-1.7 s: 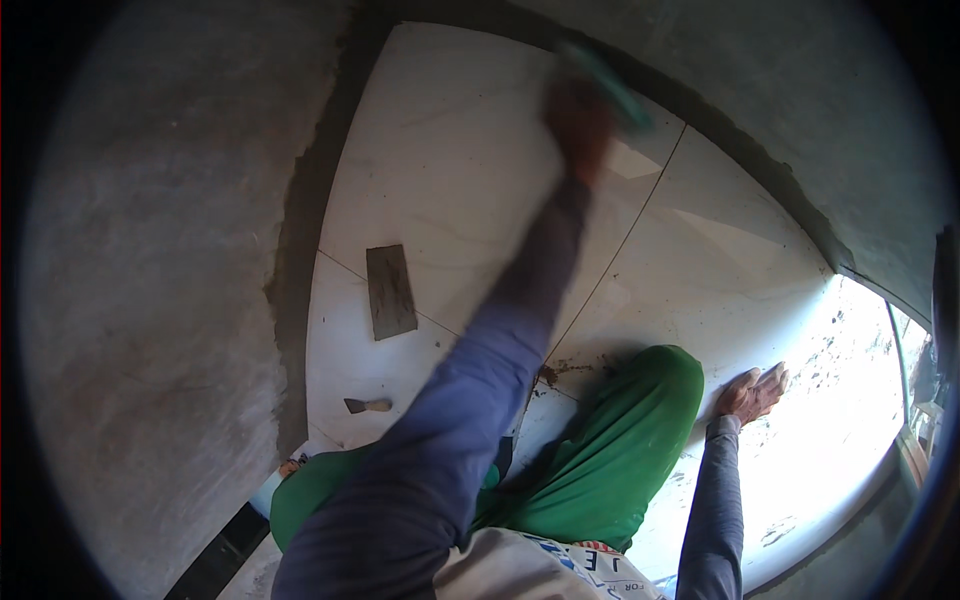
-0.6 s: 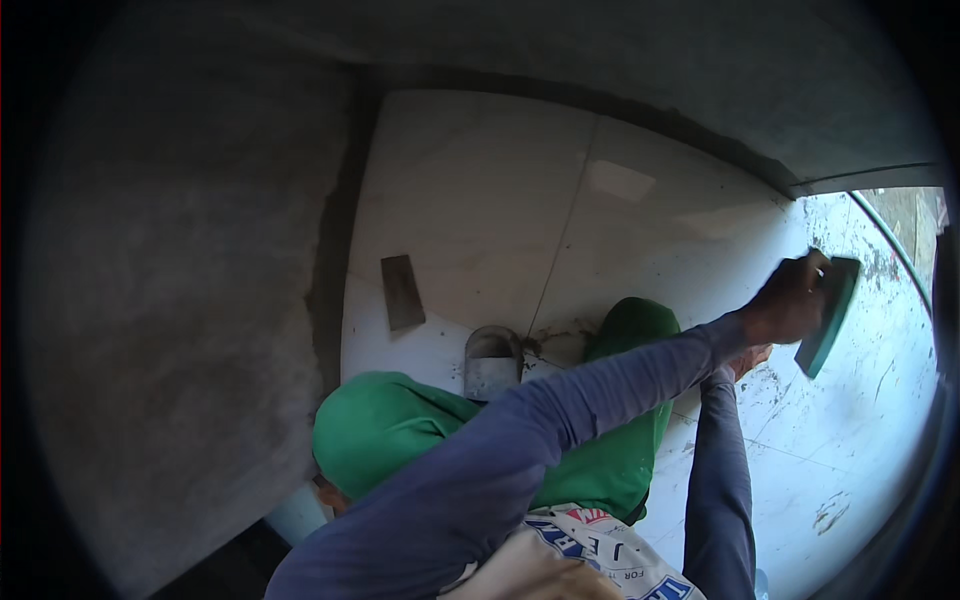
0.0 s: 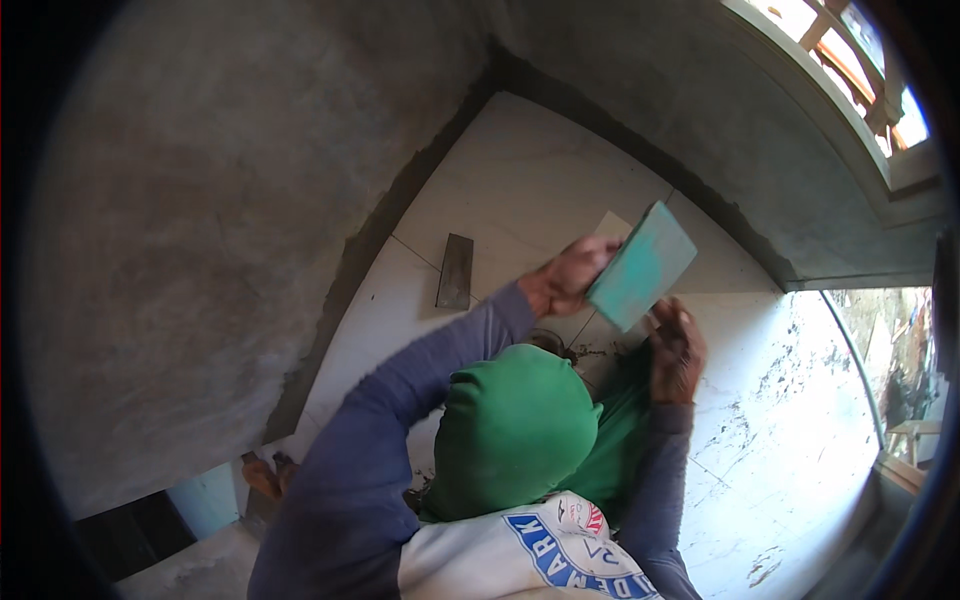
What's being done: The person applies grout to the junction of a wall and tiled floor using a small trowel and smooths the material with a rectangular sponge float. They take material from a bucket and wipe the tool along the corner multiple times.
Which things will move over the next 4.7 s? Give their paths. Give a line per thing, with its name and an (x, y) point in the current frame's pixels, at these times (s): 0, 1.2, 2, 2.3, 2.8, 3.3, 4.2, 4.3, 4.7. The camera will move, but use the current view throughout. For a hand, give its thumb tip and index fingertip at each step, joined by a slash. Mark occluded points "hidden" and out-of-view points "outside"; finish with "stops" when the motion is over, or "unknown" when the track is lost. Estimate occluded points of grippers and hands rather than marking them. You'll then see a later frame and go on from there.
green rectangular float: (643, 265) (504, 116) (496, 110) (491, 114) (469, 128) (459, 151) (485, 118) (470, 146) (461, 148)
left hand: (630, 254)/(651, 256) (415, 269)/(412, 270) (412, 272)/(408, 279) (405, 275)/(402, 277) (410, 269)/(405, 275) (411, 274)/(407, 279) (418, 279)/(413, 281) stops
right hand: (686, 319)/(673, 303) (519, 114)/(516, 110) (497, 112)/(496, 106) (502, 114)/(504, 103) (483, 121)/(486, 111) (481, 142)/(480, 128) (494, 118)/(495, 105) (485, 138)/(486, 125) (474, 142)/(473, 132)

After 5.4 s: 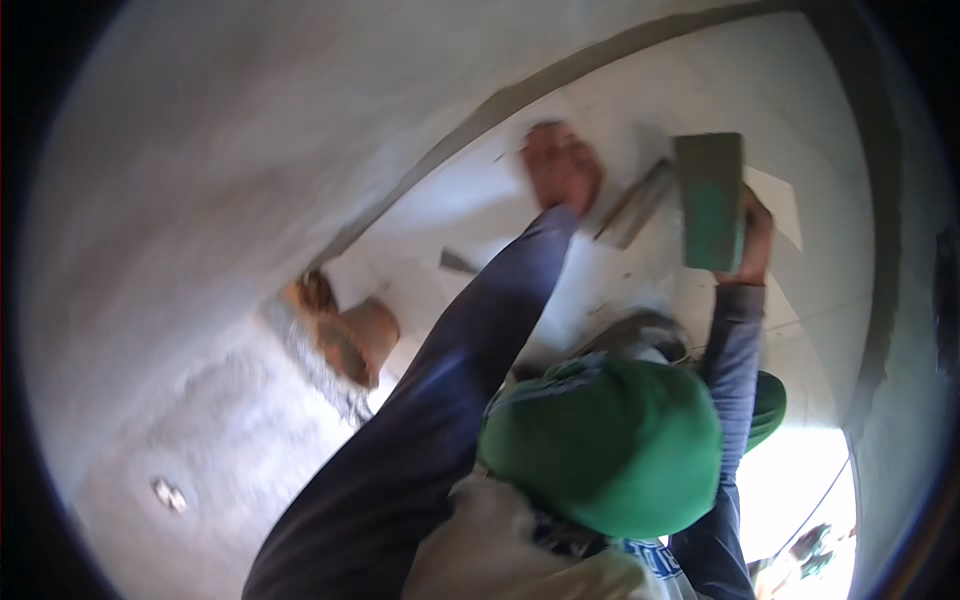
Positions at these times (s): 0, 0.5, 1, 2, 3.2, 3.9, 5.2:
green rectangular float: (710, 201) (751, 304) (743, 311) (719, 329) (577, 361) (578, 379) (609, 386)
orange bucket of mortar: (355, 342) (355, 342) (355, 342) (466, 273) (494, 321) (494, 321) (515, 265)
left hand: (575, 145)/(565, 133) (512, 340)/(515, 333) (358, 385)/(381, 375) (412, 337)/(430, 320) (407, 303)/(418, 279) (454, 292)/(465, 284) (432, 265)/(442, 259)
right hand: (743, 186)/(719, 167) (744, 335)/(729, 315) (726, 350)/(711, 326) (709, 372)/(693, 345) (562, 348)/(558, 333) (567, 363)/(556, 343) (636, 394)/(616, 374)

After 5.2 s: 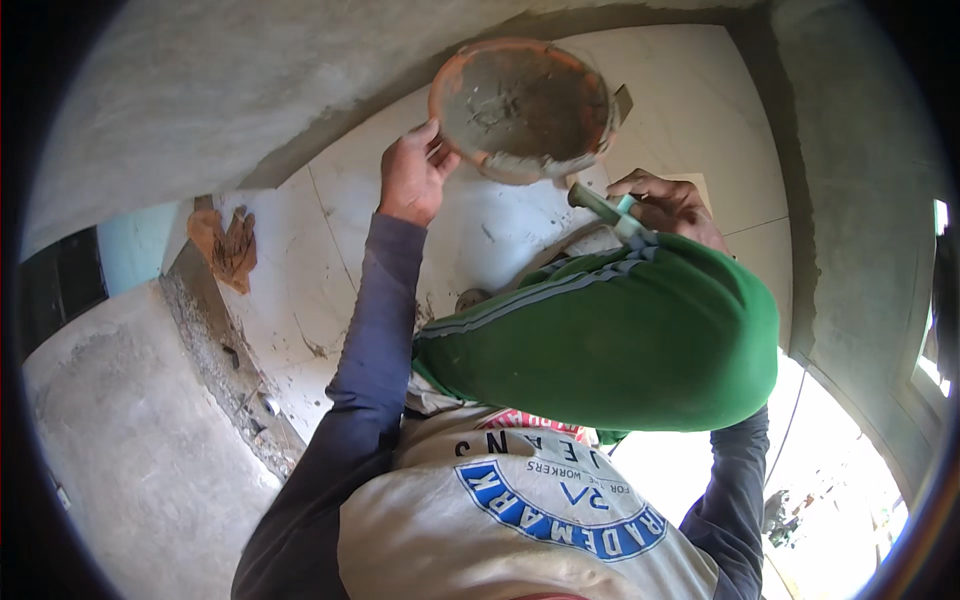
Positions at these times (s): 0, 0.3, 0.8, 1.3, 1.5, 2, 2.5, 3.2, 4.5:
green rectangular float: (610, 216) (691, 203) (713, 211) (725, 101) (711, 49) (697, 19) (687, 19) outside (660, 29)
orange bucket of mortar: (521, 111) (474, 150) (395, 174) stops
left hand: (429, 122)/(436, 123) (384, 177)/(402, 172) (331, 102)/(334, 103) (557, 69)/(547, 68) (555, 65)/(541, 67) (553, 63)/(534, 69) (539, 65)/(525, 73) (549, 62)/(529, 69) (548, 64)/(530, 68)
right hand: (639, 218)/(617, 200) (723, 217)/(710, 182) (732, 226)/(723, 200) (743, 109)/(741, 91) (728, 60)/(727, 47) (701, 44)/(704, 29) (699, 28)/(697, 24) (711, 7)/(713, 5) (683, 28)/(679, 17)

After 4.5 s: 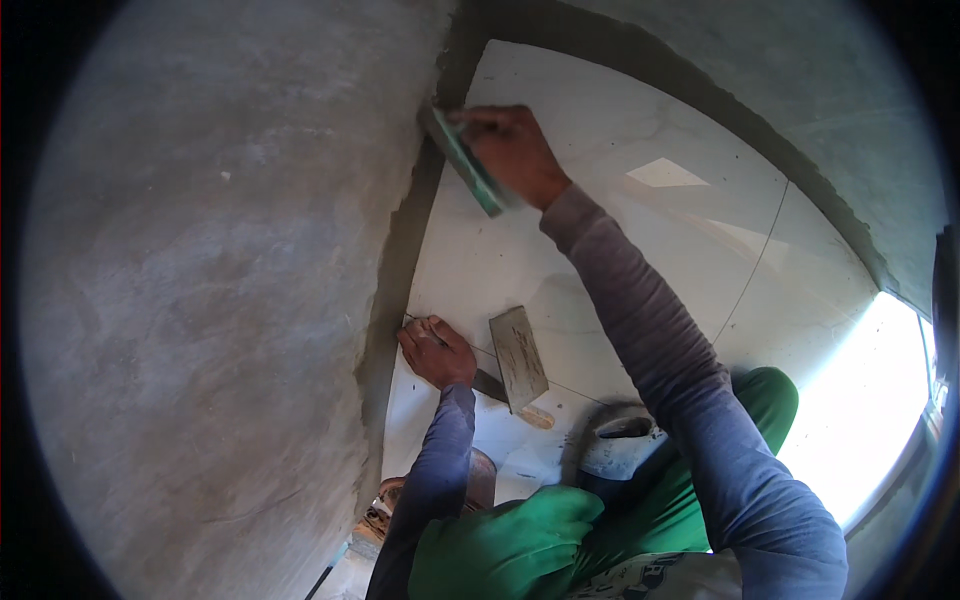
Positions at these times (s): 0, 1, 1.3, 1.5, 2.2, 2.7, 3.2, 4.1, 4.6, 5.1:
green rectangular float: (465, 160) (478, 68) (469, 58) (518, 43) (498, 65) (496, 204) (660, 302) (706, 261) (539, 505) (481, 551)
left hand: (438, 316)/(433, 325) (441, 314)/(438, 323) (444, 315)/(438, 322) (446, 312)/(441, 317) (445, 313)/(442, 318) (448, 310)/(441, 312) (434, 307)/(427, 311) (422, 343)/(418, 338) (410, 527)/(425, 516) (425, 539)/(442, 524)
right hand: (480, 123)/(463, 109) (514, 76)/(499, 65) (504, 62)/(490, 42) (536, 56)/(526, 33) (529, 65)/(516, 53) (522, 180)/(497, 162) (692, 284)/(664, 264) (724, 234)/(696, 230) (527, 500)/(499, 478) (467, 548)/(457, 547)

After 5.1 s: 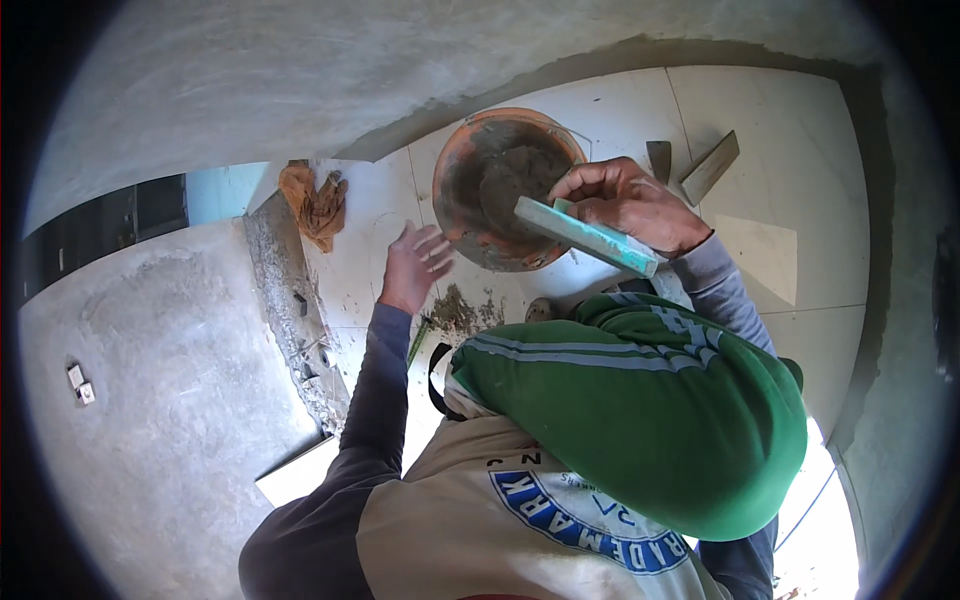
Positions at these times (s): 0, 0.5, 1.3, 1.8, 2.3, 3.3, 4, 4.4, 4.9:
green rectangular float: (586, 237) (573, 224) (725, 206) (819, 197) (817, 92) (824, 77) (836, 86) (824, 96) (804, 94)
orange bucket of mortar: (510, 189) (533, 154) (499, 187) (562, 183) stops
left hand: (406, 219)/(432, 225) (438, 194)/(475, 196) (409, 212)/(441, 219) (676, 94)/(667, 92) (698, 83)/(686, 74) (702, 89)/(692, 85) (713, 97)/(703, 93) (704, 90)/(694, 87) (703, 87)/(694, 84)
right hand: (579, 218)/(557, 210) (571, 204)/(549, 192) (749, 207)/(719, 170) (830, 212)/(831, 183) (830, 103)/(829, 89) (834, 84)/(838, 73) (847, 94)/(850, 85) (834, 103)/(834, 91) (824, 98)/(821, 85)

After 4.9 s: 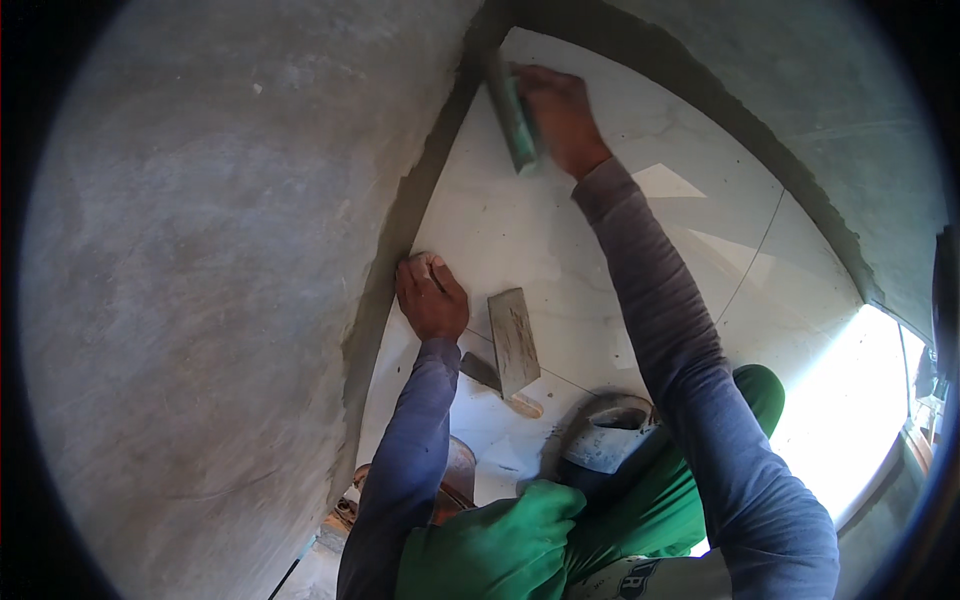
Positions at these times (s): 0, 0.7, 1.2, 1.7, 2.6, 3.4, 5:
green rectangular float: (510, 111) (489, 154) (463, 161) (488, 129) (472, 163) (539, 60) (426, 208)
left hand: (442, 258)/(436, 260) (451, 281)/(446, 282) (454, 290)/(449, 290) (461, 287)/(455, 288) (461, 288)/(455, 287) (471, 279)/(466, 278) (473, 279)/(466, 277)
right hand: (527, 83)/(510, 68) (502, 134)/(488, 122) (488, 143)/(479, 118) (519, 95)/(501, 84) (499, 137)/(482, 124) (553, 50)/(540, 36) (468, 170)/(462, 149)

